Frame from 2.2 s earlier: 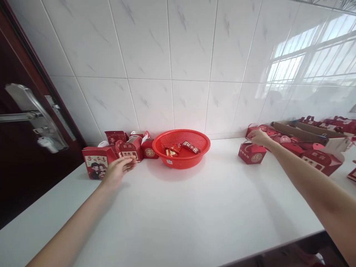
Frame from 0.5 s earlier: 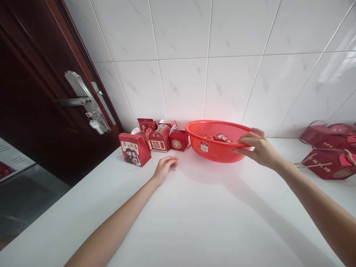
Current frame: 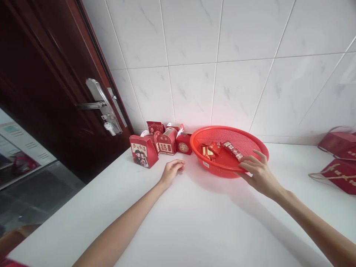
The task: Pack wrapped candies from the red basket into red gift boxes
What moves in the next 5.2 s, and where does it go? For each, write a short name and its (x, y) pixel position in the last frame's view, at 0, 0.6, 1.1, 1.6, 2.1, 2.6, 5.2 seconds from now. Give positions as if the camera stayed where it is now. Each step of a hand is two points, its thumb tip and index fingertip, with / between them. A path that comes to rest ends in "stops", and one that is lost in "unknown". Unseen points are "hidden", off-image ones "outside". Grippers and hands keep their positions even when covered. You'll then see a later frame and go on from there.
red gift box with cartoon couple: (143, 151) (143, 151) (161, 162) (214, 194) (210, 187) (213, 194) (213, 193)
left hand: (182, 163)/(184, 164) (135, 141)/(141, 137) (160, 141)/(160, 141) (212, 163)/(213, 159) (214, 166)/(221, 171) (205, 187)/(221, 183) (213, 147)/(218, 149)
right hand: (238, 167)/(238, 172) (232, 168)/(233, 157) (227, 176)/(228, 163) (223, 188)/(219, 173) (230, 198)/(221, 203) (227, 213)/(217, 218) unknown

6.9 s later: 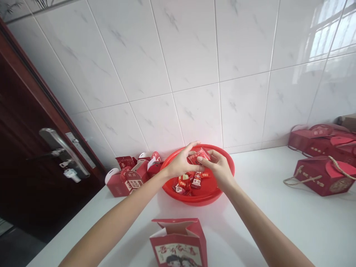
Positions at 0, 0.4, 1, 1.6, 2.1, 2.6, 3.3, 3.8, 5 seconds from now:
bunch of red wrapped candies: (200, 156) (198, 156) (201, 161) (206, 160) (205, 161) (207, 160) (206, 160) (205, 160) (203, 160)
left hand: (205, 170)/(201, 143) (196, 159)/(197, 153) (192, 165)/(199, 160) (193, 167)/(196, 164) (201, 163)/(201, 157) (187, 176)/(187, 176) (196, 180)/(194, 175) (194, 198)/(191, 187) (195, 158)/(198, 159)

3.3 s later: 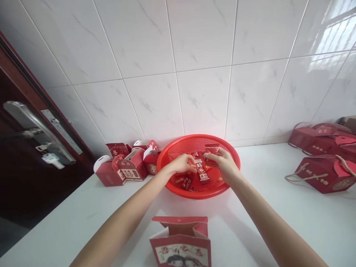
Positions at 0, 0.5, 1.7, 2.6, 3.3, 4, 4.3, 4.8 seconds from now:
left hand: (196, 173)/(194, 167) (194, 190)/(190, 179) (199, 149)/(201, 150) (194, 167)/(193, 170) (198, 150)/(196, 148) (191, 160)/(188, 157) (196, 147)/(191, 150) (206, 145)/(205, 146)
right hand: (204, 152)/(208, 152) (203, 153)/(206, 152) (203, 151)/(205, 151) (208, 148)/(211, 148) (209, 148)/(212, 147) (210, 148)/(212, 146) stops

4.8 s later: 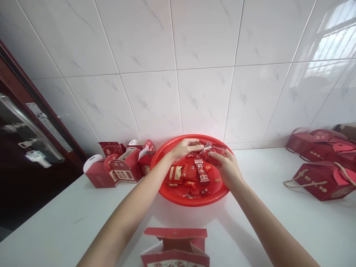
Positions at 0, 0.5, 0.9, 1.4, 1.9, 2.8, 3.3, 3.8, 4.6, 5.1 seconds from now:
orange-red candy packet: (189, 172) (189, 172) (189, 172) (189, 172) (189, 172) (185, 153) (188, 161) hidden hidden hidden
left hand: (206, 148)/(205, 148) (208, 152)/(208, 150) (208, 152)/(209, 150) (206, 152)/(207, 144) (204, 153)/(207, 143) (184, 162)/(185, 146) (191, 154)/(187, 144) (203, 179)/(199, 162) (182, 155)/(183, 150) (186, 154)/(190, 153)

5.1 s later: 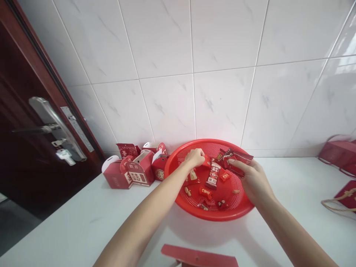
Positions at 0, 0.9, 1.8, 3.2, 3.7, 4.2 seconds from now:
bunch of red wrapped candies: (234, 161) (234, 160) (235, 159) (214, 171) stops
left hand: (200, 159)/(204, 158) (205, 166)/(203, 165) (209, 166)/(206, 166) (206, 178)/(204, 162) (206, 178)/(204, 162) (203, 171)/(201, 162)
right hand: (228, 157)/(230, 156) (228, 158)/(231, 154) (229, 158)/(231, 156) (211, 171)/(210, 166) (211, 174)/(209, 169) (210, 176)/(210, 171)

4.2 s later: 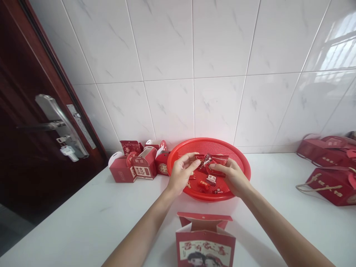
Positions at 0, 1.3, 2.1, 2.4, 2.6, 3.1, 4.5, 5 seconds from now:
bunch of red wrapped candies: (211, 162) (213, 163) (214, 162) (215, 161) (214, 162) (214, 161) (220, 171) (220, 171)
left hand: (203, 160)/(200, 155) (201, 158)/(200, 161) (200, 159)/(200, 162) (200, 159)/(198, 164) (199, 158)/(198, 163) (202, 158)/(200, 159) (205, 163)/(205, 155) (204, 163)/(204, 158)
right hand: (209, 164)/(208, 161) (209, 163)/(212, 159) (210, 162)/(213, 158) (210, 162)/(213, 158) (209, 162)/(213, 158) (209, 161)/(213, 157) (217, 160)/(216, 159) (216, 159)/(219, 161)

